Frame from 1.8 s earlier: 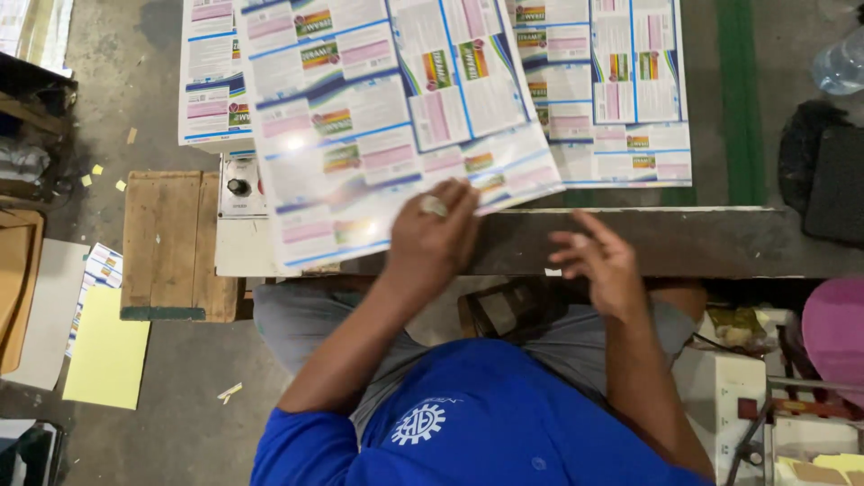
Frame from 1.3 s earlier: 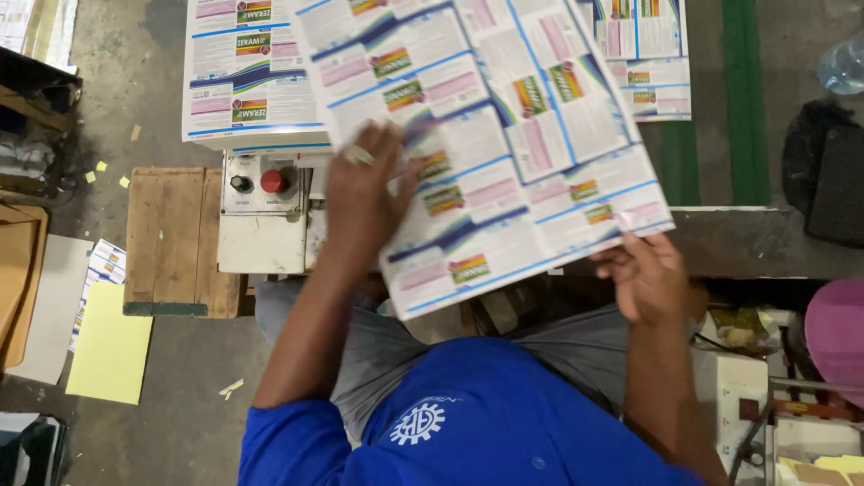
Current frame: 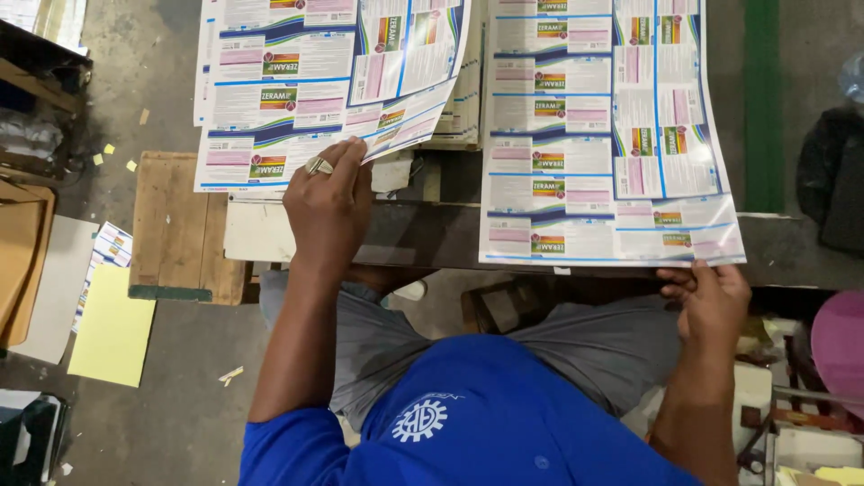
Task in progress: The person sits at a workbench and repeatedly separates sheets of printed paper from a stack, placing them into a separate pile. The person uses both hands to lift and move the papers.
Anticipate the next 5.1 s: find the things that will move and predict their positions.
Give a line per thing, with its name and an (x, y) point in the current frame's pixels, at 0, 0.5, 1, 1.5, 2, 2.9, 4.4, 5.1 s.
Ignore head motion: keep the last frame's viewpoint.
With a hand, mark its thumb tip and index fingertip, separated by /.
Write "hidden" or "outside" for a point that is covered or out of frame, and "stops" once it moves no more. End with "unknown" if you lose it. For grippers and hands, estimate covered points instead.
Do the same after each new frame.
printed label sheet: (605, 121) (665, 36) (665, 36) (665, 36) hidden hidden hidden hidden
printed label sheet: (331, 81) (341, 76) (446, 106) (576, 141) (617, 147) (626, 84) hidden hidden
printed label sheet: (203, 68) (203, 68) (203, 68) (203, 68) (330, 83) (405, 111) (599, 137) (659, 81)
printed label sheet: hidden hidden hidden hidden (214, 66) (214, 66) (342, 96) (429, 122)
left hand: (364, 159)/(362, 143) (389, 175)/(393, 149) (532, 246)/(531, 207) (407, 148)/(370, 92) (378, 151)/(376, 127) (498, 223)/(499, 194) (384, 169)/(382, 144) (500, 230)/(501, 196)
right hand: (699, 257)/(693, 247) (671, 209)/(680, 190) (561, 220)/(552, 203) (685, 268)/(685, 250) (700, 292)/(698, 284) (576, 239)/(571, 215) (677, 262)/(679, 250) (572, 243)/(567, 216)

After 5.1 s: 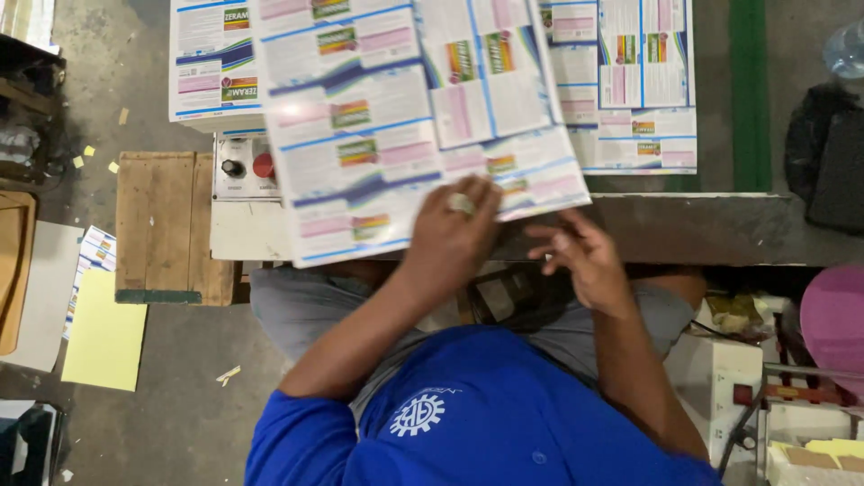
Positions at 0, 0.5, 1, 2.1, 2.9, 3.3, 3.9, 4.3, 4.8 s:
printed label sheet: (412, 115) (515, 137) (622, 142) (596, 91) hidden hidden hidden hidden hidden
printed label sheet: (213, 57) (213, 57) (308, 63) (348, 99) (534, 151) (584, 160) (593, 143) (622, 95) outside
printed label sheet: hidden hidden hidden (320, 64) (320, 64) (320, 64) (320, 64) (320, 64) outside
left hand: (492, 222)/(492, 188) (410, 153)/(378, 103) (354, 126)/(348, 112) (427, 185)/(423, 168) (242, 147)/(224, 135) (249, 153)/(228, 155) (233, 153)/(203, 152) (365, 144)/(323, 97) (350, 140)/(351, 119)
right hand: (566, 233)/(560, 206) (641, 234)/(637, 221) (700, 286)/(698, 277) (643, 238)/(651, 217) (677, 256)/(673, 245) (704, 293)/(701, 284) (688, 273)/(686, 262) (668, 202)/(662, 195) (620, 209)/(619, 185)

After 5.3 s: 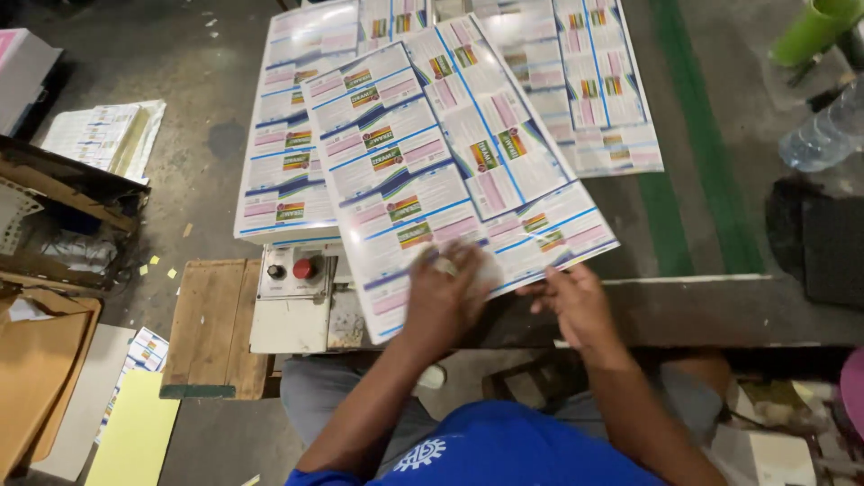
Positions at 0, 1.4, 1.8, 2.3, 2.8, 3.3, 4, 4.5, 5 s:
printed label sheet: (445, 175) (572, 135) (568, 100) (568, 100) (568, 100) hidden hidden hidden hidden
printed label sheet: (283, 135) (343, 128) (385, 143) (496, 162) (604, 191) (586, 163) (596, 93) (596, 93) hidden
printed label sheet: hidden hidden (263, 135) (263, 135) (350, 118) (370, 132) (436, 153) (530, 177) (592, 181)
printed label sheet: hidden hidden hidden hidden hidden (282, 120) (282, 120) (282, 120) (360, 134)
left hand: (487, 280)/(478, 252) (367, 227)/(368, 208) (437, 250)/(439, 230) (450, 236)/(429, 204) (377, 220)/(369, 197) (391, 221)/(392, 204) (512, 272)/(508, 246) (405, 208)/(379, 179) (377, 218)/(376, 196)
right hand: (548, 270)/(539, 257) (640, 236)/(632, 229) (581, 257)/(578, 237) (611, 261)/(605, 247) (687, 315)/(685, 305) (663, 262)/(661, 253) (542, 281)/(533, 262) (659, 294)/(656, 279) (693, 326)/(687, 321)

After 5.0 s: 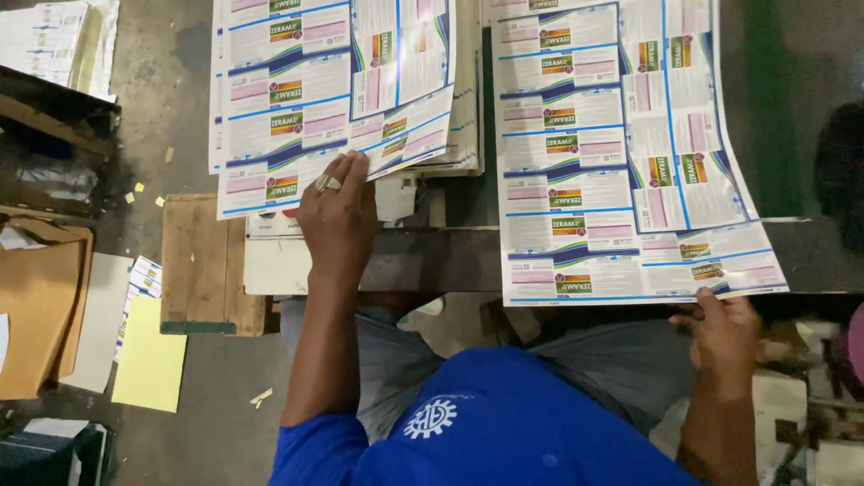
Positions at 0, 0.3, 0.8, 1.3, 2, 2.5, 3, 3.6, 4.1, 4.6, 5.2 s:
printed label sheet: (624, 149) (613, 139) (652, 69) (652, 69) hidden hidden hidden hidden hidden hidden hidden
printed label sheet: (335, 94) (358, 107) (395, 115) (491, 141) (621, 158) (610, 130) (651, 71) (651, 71) hidden hidden hidden
printed label sheet: hidden (245, 88) (245, 88) (245, 88) (323, 94) (350, 112) (401, 141) (527, 153) (633, 158) (602, 138) (639, 81)
printed label sheet: hidden hidden hidden hidden hidden (228, 96) (228, 96) (228, 96) (336, 92) (353, 118) (405, 145)
left hand: (366, 182)/(364, 157) (388, 195)/(385, 173) (440, 219)/(449, 195) (472, 221)/(462, 180) (370, 173)/(370, 156) (398, 191)/(397, 173) (485, 233)/(483, 217) (410, 185)/(389, 148) (374, 182)/(371, 155) (396, 200)/(395, 176) (490, 239)/(493, 211)
right hand: (704, 288)/(697, 283) (678, 256)/(675, 247) (627, 234)/(632, 213) (611, 234)/(604, 222) (716, 296)/(713, 284) (677, 244)/(674, 234) (601, 247)/(602, 224) (662, 252)/(656, 241) (724, 299)/(720, 288) (677, 258)/(674, 249) (590, 248)/(588, 222)

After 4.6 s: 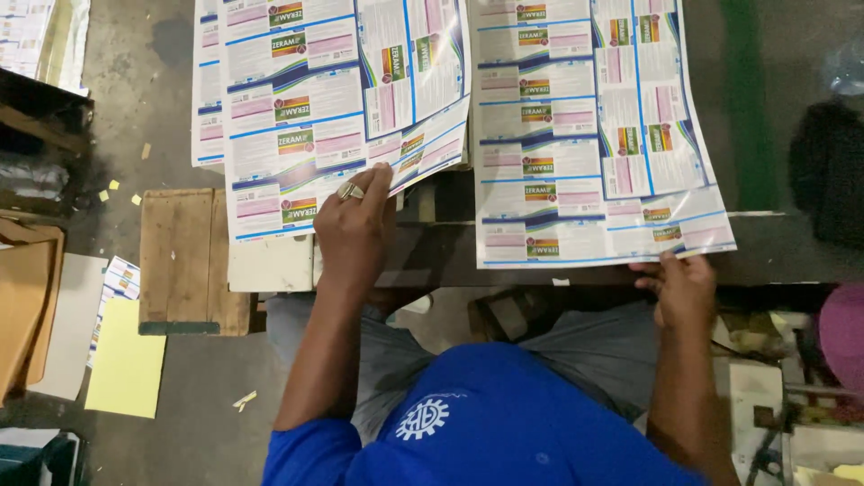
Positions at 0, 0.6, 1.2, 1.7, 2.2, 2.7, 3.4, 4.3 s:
printed label sheet: (594, 128) (637, 63) (637, 63) hidden hidden hidden hidden hidden
printed label sheet: (344, 105) (401, 129) (518, 151) (602, 155) (593, 123) (621, 64) (621, 64) hidden
printed label sheet: (207, 88) (207, 88) (207, 88) (319, 86) (332, 102) (368, 113) (522, 153) (596, 130)
printed label sheet: hidden hidden hidden hidden (207, 88) (207, 88) (207, 88) (335, 99)
left hand: (387, 192)/(386, 168) (483, 231)/(486, 203) (401, 171)/(369, 132) (358, 169)/(355, 149) (375, 185)/(373, 167) (443, 215)/(442, 195) (404, 174)/(379, 139) (384, 185)/(383, 165)
right hand: (665, 250)/(662, 241) (580, 241)/(578, 214) (661, 253)/(656, 239) (705, 295)/(704, 282) (672, 236)/(672, 224) (623, 240)/(627, 219) (659, 252)/(654, 238) (669, 251)/(669, 240)

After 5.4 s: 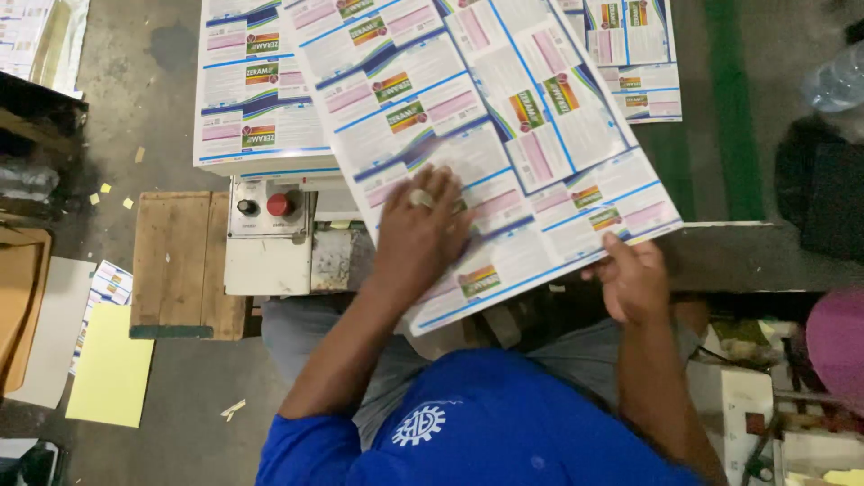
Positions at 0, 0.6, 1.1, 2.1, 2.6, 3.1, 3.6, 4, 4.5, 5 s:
printed label sheet: (473, 149) (611, 162) (593, 143) (622, 47) (622, 47) hidden hidden hidden hidden hidden
printed label sheet: (254, 84) (324, 86) (352, 104) (369, 192) (570, 169) (561, 144) (525, 100) (525, 100) hidden hidden
printed label sheet: hidden hidden (220, 109) (220, 109) (315, 105) (337, 111) (300, 95) (426, 123) (585, 155) (608, 169)
printed label sheet: hidden hidden hidden hidden hidden (185, 100) (185, 100) (185, 100) (185, 100) (347, 99)
left hand: (470, 217)/(456, 180) (363, 176)/(351, 149) (391, 187)/(390, 169) (502, 236)/(493, 196) (375, 171)/(344, 126) (366, 179)/(365, 162) (395, 209)/(401, 185) (515, 258)/(505, 216) (384, 168)/(339, 122) (359, 163)/(359, 143)
right hand: (608, 237)/(598, 225) (703, 298)/(702, 286) (660, 259)/(658, 249) (606, 236)/(602, 220) (702, 304)/(701, 292) (662, 275)/(661, 264) (624, 234)/(630, 213) (575, 226)/(566, 214) (694, 287)/(693, 275) (692, 308)/(688, 297)

